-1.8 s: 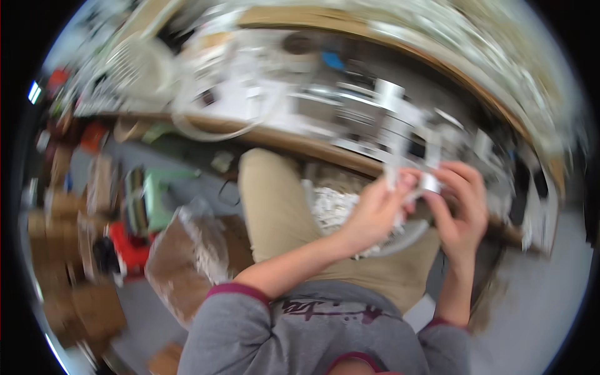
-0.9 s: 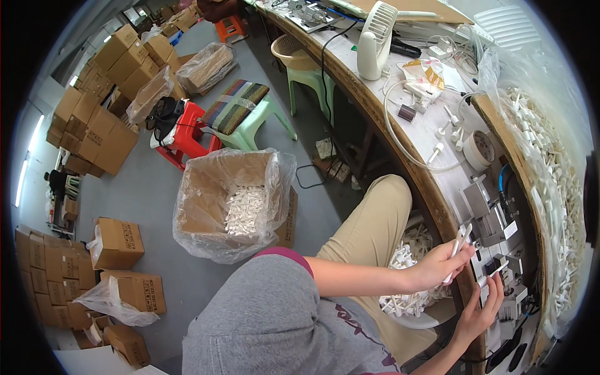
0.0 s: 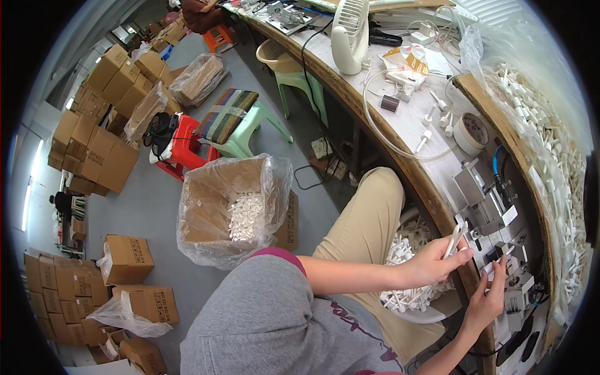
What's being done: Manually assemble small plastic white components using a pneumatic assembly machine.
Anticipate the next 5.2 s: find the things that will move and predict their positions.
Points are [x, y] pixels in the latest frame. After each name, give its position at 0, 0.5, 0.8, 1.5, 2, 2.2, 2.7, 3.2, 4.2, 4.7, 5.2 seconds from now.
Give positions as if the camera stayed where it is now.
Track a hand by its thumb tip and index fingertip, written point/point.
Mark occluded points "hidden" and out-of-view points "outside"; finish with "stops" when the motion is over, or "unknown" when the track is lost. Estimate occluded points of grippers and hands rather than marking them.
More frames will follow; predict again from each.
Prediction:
white plastic applicator: [497, 262] [497, 261] [496, 260] [475, 278] hidden hidden hidden hidden hidden hidden hidden
bunch of white plastic applicators: [454, 241] [461, 244] [466, 243] [459, 239] [457, 239] [459, 246] [469, 235] [473, 250] [499, 256] [504, 248] [503, 252]
white plastic applicator: hidden hidden hidden hidden hidden hidden [500, 271] [498, 255] hidden hidden hidden
left hand: [470, 253]/[462, 258] [471, 248]/[468, 262] [474, 247]/[472, 261] [471, 230]/[472, 247] [468, 230]/[469, 246] [471, 238]/[472, 253] [476, 251]/[485, 244] [473, 213]/[486, 253] [474, 275]/[501, 249] [484, 263]/[502, 255] [477, 271]/[489, 266]
right hand: [488, 274]/[497, 263] [489, 276]/[498, 263] [488, 276]/[497, 263] [464, 290]/[475, 278] [425, 298]/[438, 285] [433, 299]/[457, 284] [481, 283]/[496, 276] [480, 272]/[489, 267] [484, 281]/[490, 275] [549, 249]/[555, 245] [560, 205]/[565, 197]

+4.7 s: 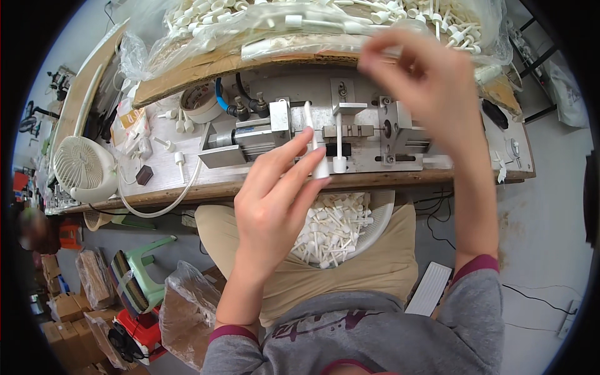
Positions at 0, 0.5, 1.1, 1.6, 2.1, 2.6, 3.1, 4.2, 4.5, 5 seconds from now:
bunch of white plastic applicators: [315, 145] [339, 130] [342, 131] hidden hidden hidden hidden hidden hidden hidden
white plastic applicator: hidden hidden [360, 166] [340, 127] [342, 135] hidden hidden hidden hidden hidden
white plastic applicator: hidden hidden hidden [399, 129] [357, 142] [340, 127] [344, 144] hidden hidden hidden
white plastic applicator: hidden hidden hidden [431, 163] [383, 192] [424, 193] [425, 169] [338, 134] [339, 128] hidden
white plastic applicator: hidden hidden hidden hidden hidden hidden hidden [319, 66] [309, 122] [342, 127]
left hand: [321, 178]/[322, 152] [341, 175]/[343, 157] [363, 192]/[353, 146] [347, 176]/[343, 160] [362, 188]/[366, 161] [340, 175]/[345, 155] [314, 31]/[308, 10] [321, 100]/[326, 66] [306, 164]/[313, 134] [340, 176]/[344, 159]
right hand: [369, 64]/[372, 50] [343, 12]/outside [370, 144]/[358, 104] [403, 141]/[397, 117] [363, 175]/[362, 144] [403, 171]/[397, 142] [389, 189]/[414, 142] [343, 178]/[344, 162] [343, 176]/[346, 161] [303, 16]/outside

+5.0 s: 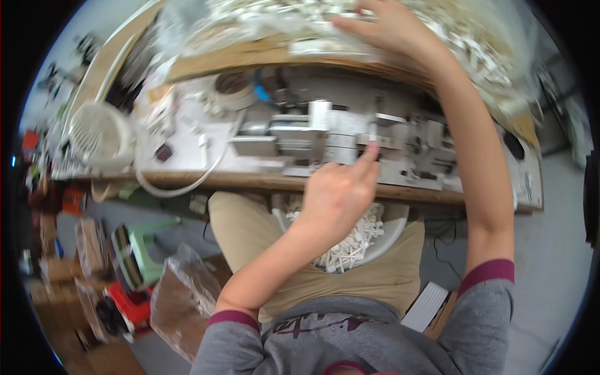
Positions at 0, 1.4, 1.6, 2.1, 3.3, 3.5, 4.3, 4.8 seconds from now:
white plastic applicator: hidden hidden hidden hidden [417, 165] [410, 167] [372, 142] [372, 154]
white plastic applicator: hidden hidden hidden hidden [450, 181] [443, 181] [426, 187] [400, 218]
white plastic applicator: hidden hidden hidden hidden [452, 195] [444, 195] [432, 200] [407, 231]
left hand: [364, 185]/[370, 169] [373, 240]/[365, 230] [392, 243]/[385, 215] [409, 168]/[401, 148] [364, 184]/[370, 166] [370, 188]/[375, 167] [363, 186]/[371, 169] [382, 217]/[392, 192]
right hand: [349, 22]/[371, 9] [423, 20]/[419, 15] [446, 15]/[439, 11] [421, 120]/[410, 97] [434, 179]/[421, 159] [428, 181]/[413, 161] [409, 189]/[397, 184] [401, 212]/[398, 187]

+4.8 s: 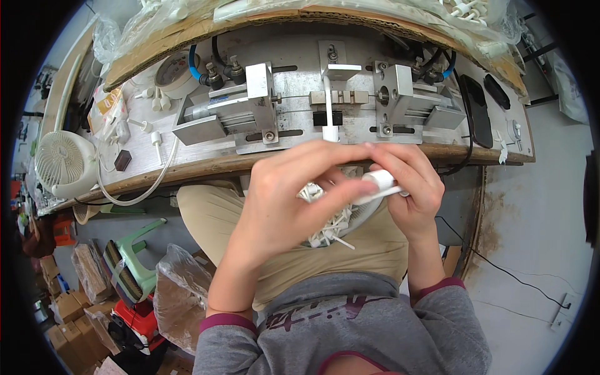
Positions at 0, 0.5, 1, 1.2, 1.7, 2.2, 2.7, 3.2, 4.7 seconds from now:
white plastic applicator: [375, 181] [321, 127] [337, 105] [330, 101] [327, 92] hidden hidden hidden hidden
white plastic applicator: [386, 194] [410, 172] [412, 147] [398, 143] [409, 136] [333, 114] [332, 109] hidden hidden
white plastic applicator: hidden hidden hidden hidden hidden hidden outside [282, 88] [323, 112]
left hand: [354, 183]/[360, 152] [334, 172]/[325, 139] [342, 157]/[345, 134] [334, 150]/[336, 127] [342, 146]/[340, 121] outside outside [276, 95]/[285, 69] [332, 151]/[333, 121]
right hand: [378, 173]/[367, 144] [389, 156]/[389, 139] [417, 151]/[395, 166] [408, 153]/[394, 148] [417, 170]/[411, 135] [339, 154]/[338, 138] [333, 143]/[344, 112] [351, 155]/[364, 127] outside

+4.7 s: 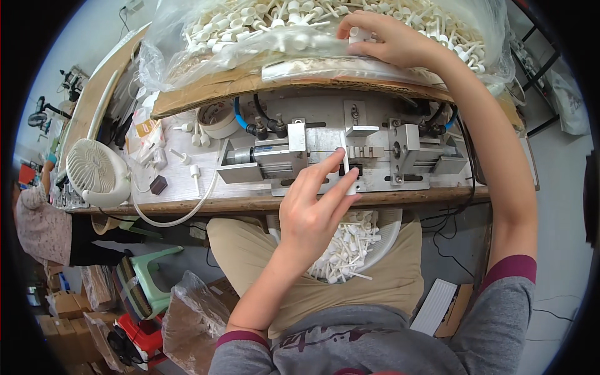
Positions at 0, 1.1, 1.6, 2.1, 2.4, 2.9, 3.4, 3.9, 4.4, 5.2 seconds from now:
bunch of white plastic applicators: [360, 37] [449, 91] [436, 189] [436, 202] [414, 204] [425, 200] [405, 208] [417, 197] [415, 181] [348, 156]
white plastic applicator: hidden hidden [343, 173] [350, 148] [350, 149] hidden hidden hidden hidden hidden
white plastic applicator: hidden hidden hidden hidden [403, 205] [352, 161] [352, 157] hidden hidden hidden
white plastic applicator: hidden hidden hidden hidden hidden [422, 194] [399, 194] [347, 164] [351, 150] hidden
left hand: [353, 197]/[354, 173] [359, 181]/[357, 145] [357, 207]/[355, 175] [352, 194]/[355, 176] [363, 210]/[365, 180] [350, 202]/[352, 182] [371, 217]/[373, 187] [343, 199]/[350, 179] [347, 193]/[352, 177] [320, 354]/[337, 324]
right hand: [349, 46]/[344, 35] [399, 89]/[420, 66] [397, 199]/[406, 187] [406, 187]/[411, 174] [402, 202]/[406, 175] [402, 187]/[419, 173] [396, 209]/[401, 186] [390, 208]/[406, 166] [391, 203]/[407, 170] [355, 193]/[355, 177]

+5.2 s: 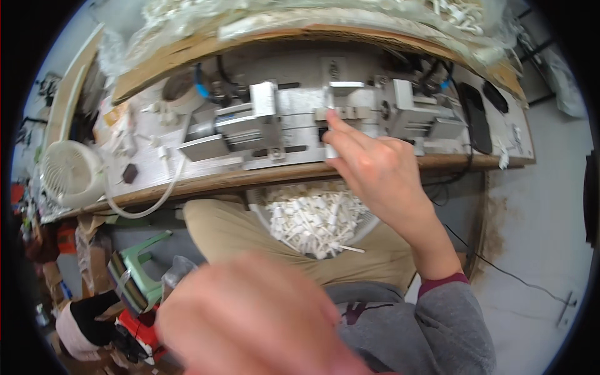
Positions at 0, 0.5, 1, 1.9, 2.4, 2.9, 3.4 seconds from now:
bunch of white plastic applicators: [331, 118] [334, 117] [328, 189] hidden hidden hidden hidden
right hand: [340, 160]/[340, 142] [338, 161]/[342, 152] [331, 222]/[331, 210] unknown

